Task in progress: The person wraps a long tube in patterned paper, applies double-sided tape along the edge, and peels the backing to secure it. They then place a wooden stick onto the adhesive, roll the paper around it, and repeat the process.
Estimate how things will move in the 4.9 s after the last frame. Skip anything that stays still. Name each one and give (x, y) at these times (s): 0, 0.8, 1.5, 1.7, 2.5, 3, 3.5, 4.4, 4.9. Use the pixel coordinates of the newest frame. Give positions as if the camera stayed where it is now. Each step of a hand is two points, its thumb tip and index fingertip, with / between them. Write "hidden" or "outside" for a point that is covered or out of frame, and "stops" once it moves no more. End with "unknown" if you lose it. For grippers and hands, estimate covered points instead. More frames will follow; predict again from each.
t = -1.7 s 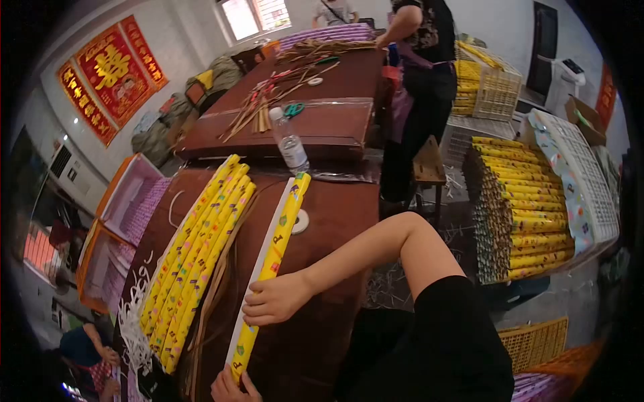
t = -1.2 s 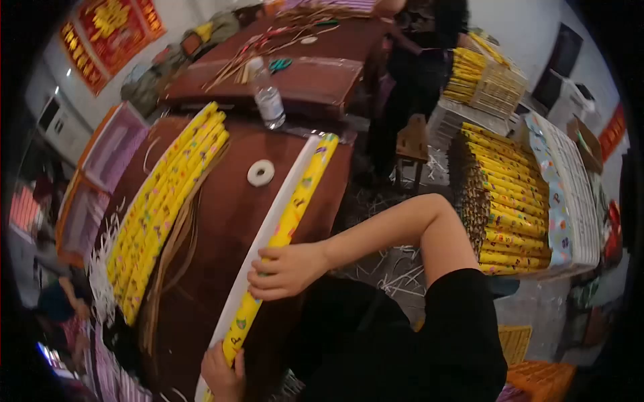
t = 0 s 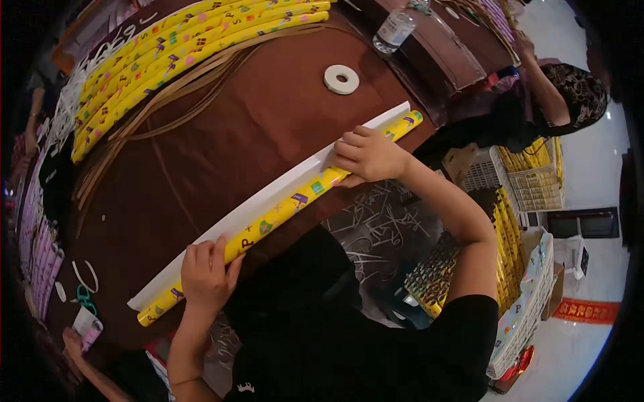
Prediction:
yellow patterned paper roll: (280, 213) (243, 233) (259, 218) (247, 224) (214, 246) (170, 279) (170, 279) (151, 282) (160, 276)
white double-sided tape roll: (341, 79) (341, 79) (341, 79) (341, 80) (128, 274) (119, 275) (134, 286) (123, 269) hidden
left hand: (236, 257)/(223, 237) (235, 254)/(215, 235) (229, 254)/(215, 234) (232, 255)/(216, 234) (221, 259)/(209, 243) (186, 305)/(160, 301) (148, 303)/(127, 299) (123, 311)/(117, 312) (123, 306)/(118, 306)
right hand: (338, 181)/(341, 161) (331, 192)/(313, 167) (321, 129)/(322, 107) (352, 97)/(347, 81) (114, 261)/(133, 273) (126, 279)/(122, 276) (159, 293)/(136, 290) (140, 295)/(125, 284) (134, 286)/(124, 284)

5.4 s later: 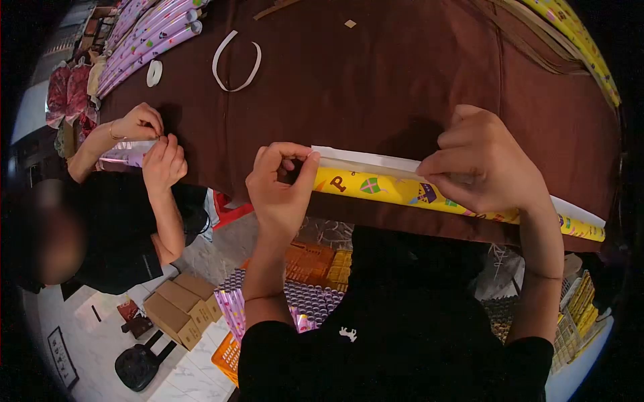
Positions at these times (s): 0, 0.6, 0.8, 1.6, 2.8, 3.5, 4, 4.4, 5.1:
yellow patterned paper roll: (473, 204) (474, 204) (473, 204) (472, 203) (471, 203) (469, 204) (461, 206) (476, 211) (491, 211)
white double-sided tape roll: hidden hidden hidden hidden hidden hidden (471, 191) (541, 212) (541, 207)
left hand: (311, 157)/(305, 155) (312, 155)/(305, 155) (313, 154)/(305, 154) (312, 153)/(306, 153) (314, 148)/(308, 151) (375, 191)/(383, 171) (398, 203)/(397, 172) (393, 205)/(397, 170) (389, 199)/(391, 168)
right hand: (438, 177)/(427, 173) (439, 180)/(440, 177) (437, 182)/(442, 177) (436, 182)/(431, 175) (432, 178)/(439, 176) (431, 178)/(437, 176) (442, 192)/(438, 167) (516, 212)/(537, 188) (522, 195)/(544, 189)

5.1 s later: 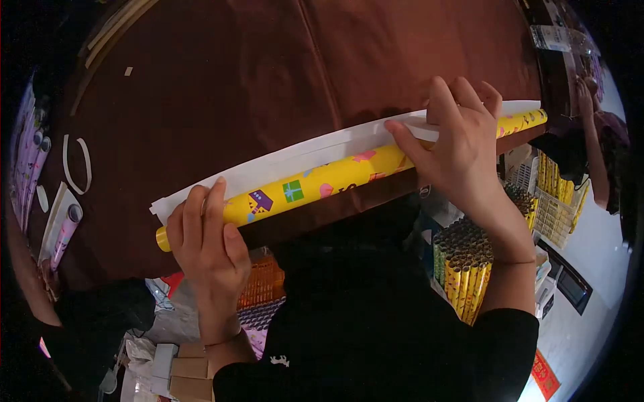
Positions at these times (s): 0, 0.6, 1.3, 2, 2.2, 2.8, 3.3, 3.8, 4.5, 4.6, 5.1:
yellow patterned paper roll: (357, 168) (358, 168) (354, 170) (388, 159) (398, 155) (406, 152) (416, 146) (417, 149) (446, 137) (450, 137) (464, 133)
white double-sided tape roll: (425, 129) (414, 127) (409, 128) (485, 126) (500, 122) (483, 113) (478, 110) (479, 110) (524, 112) (521, 111) (513, 106)
left hand: (224, 222)/(218, 186) (235, 220)/(223, 184) (386, 184)/(357, 145) (394, 176)/(373, 132) (393, 176)/(373, 133) (389, 176)/(373, 129) (395, 172)/(386, 128) (472, 152)/(457, 119) (459, 155)/(449, 116) stops
right hand: (398, 123)/(424, 101) (394, 118)/(413, 91) (396, 118)/(415, 94) (461, 131)/(476, 109) (474, 124)/(493, 99) (463, 109)/(488, 97) (463, 106)/(485, 85) (469, 106)/(487, 91) (508, 109)/(526, 90) (506, 108)/(526, 88) (502, 103)/(521, 85)

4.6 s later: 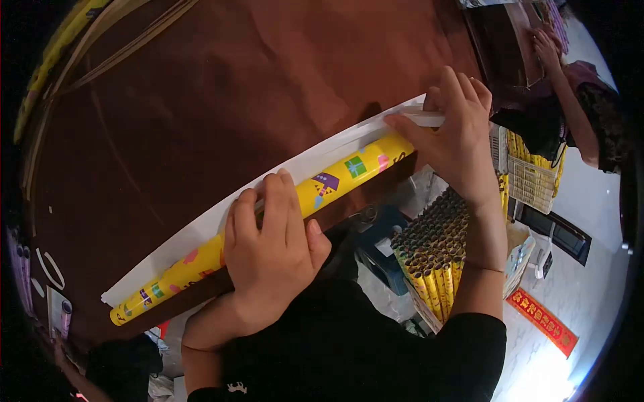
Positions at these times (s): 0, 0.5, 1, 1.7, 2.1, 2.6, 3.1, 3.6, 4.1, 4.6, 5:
yellow patterned paper roll: (287, 206) (305, 196) (304, 197) (242, 241) (225, 256) (241, 255) (264, 240) (294, 211) (307, 201) (315, 200) (314, 201)
white double-sided tape roll: (425, 118) (407, 115) (405, 114) (414, 121) (370, 149) (330, 171) (397, 152) (452, 138) (439, 122) (429, 121) (427, 119)
left hand: (307, 223)/(281, 177) (304, 221)/(285, 170) (396, 168)/(381, 131) (172, 292)/(150, 282) (151, 303)/(134, 295) (160, 324)/(121, 305) (312, 220)/(304, 184) (314, 219)/(302, 177) (312, 219)/(299, 175) (316, 220)/(298, 176) (353, 195)/(339, 155)
right hand: (400, 118)/(427, 78) (390, 114)/(414, 78) (390, 115)/(416, 77) (394, 114)/(433, 92) (353, 143)/(396, 110) (320, 165)/(353, 122) (325, 164)/(347, 128) (421, 162)/(445, 125) (415, 120)/(445, 99) (411, 117)/(437, 94) (408, 118)/(434, 84)

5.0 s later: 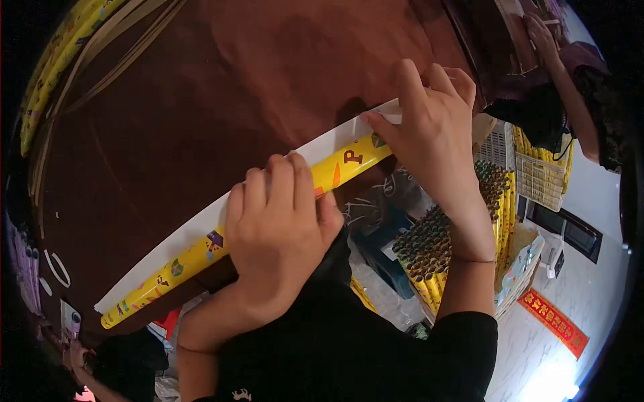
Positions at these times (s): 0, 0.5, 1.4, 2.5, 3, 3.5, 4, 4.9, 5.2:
yellow patterned paper roll: (272, 204) (269, 206) (318, 175) (366, 233) (403, 226) (402, 221) (407, 210) (231, 327) outside
white double-sided tape roll: (392, 113) (418, 116) (447, 91) (437, 90) (447, 76) (439, 67) (433, 61) (434, 59) (443, 58)
left hand: (314, 197)/(296, 158) (379, 168)/(362, 141) (370, 169)/(360, 127) (408, 94)/(397, 78) (425, 98)/(420, 92) (421, 94)/(418, 88) (423, 93)/(417, 89) (421, 92)/(418, 87) (449, 54)/(437, 62)
right hand: (375, 113)/(395, 74) (388, 114)/(409, 77) (426, 93)/(454, 74) (442, 98)/(460, 76) (443, 97)/(459, 83) (442, 94)/(448, 77) (435, 102)/(437, 93) (433, 84)/(428, 69) (447, 88)/(454, 54)

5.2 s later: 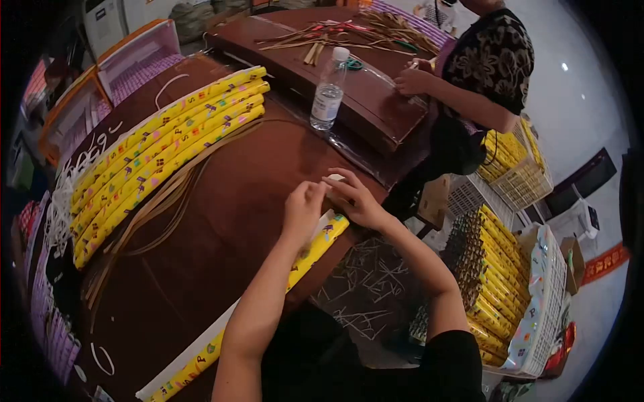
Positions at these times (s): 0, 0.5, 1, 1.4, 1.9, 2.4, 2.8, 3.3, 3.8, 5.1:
yellow patterned paper roll: (267, 296) (267, 296) (267, 296) (222, 337) (211, 352) (184, 369) (157, 389) outside outside (157, 392)
white double-sided tape roll: (335, 182) (334, 179) (323, 155) (311, 162) stops
left hand: (320, 185)/(322, 192) (253, 161)/(289, 166) (244, 163)/(285, 163) (221, 169)/(258, 156) (233, 360)/(218, 348) (197, 381)/(180, 372) (197, 381)/(179, 371) (198, 382)/(177, 370) (155, 397)/(139, 394) (154, 396)/(132, 387)
right hand: (339, 201)/(325, 182) (335, 188)/(330, 180) (320, 174)/(325, 158) (289, 303)/(278, 281) (297, 277)/(288, 257) (313, 268)/(306, 246) (201, 323)/(197, 309) (151, 385)/(150, 382) (149, 387)/(143, 383) (138, 385)/(143, 380)

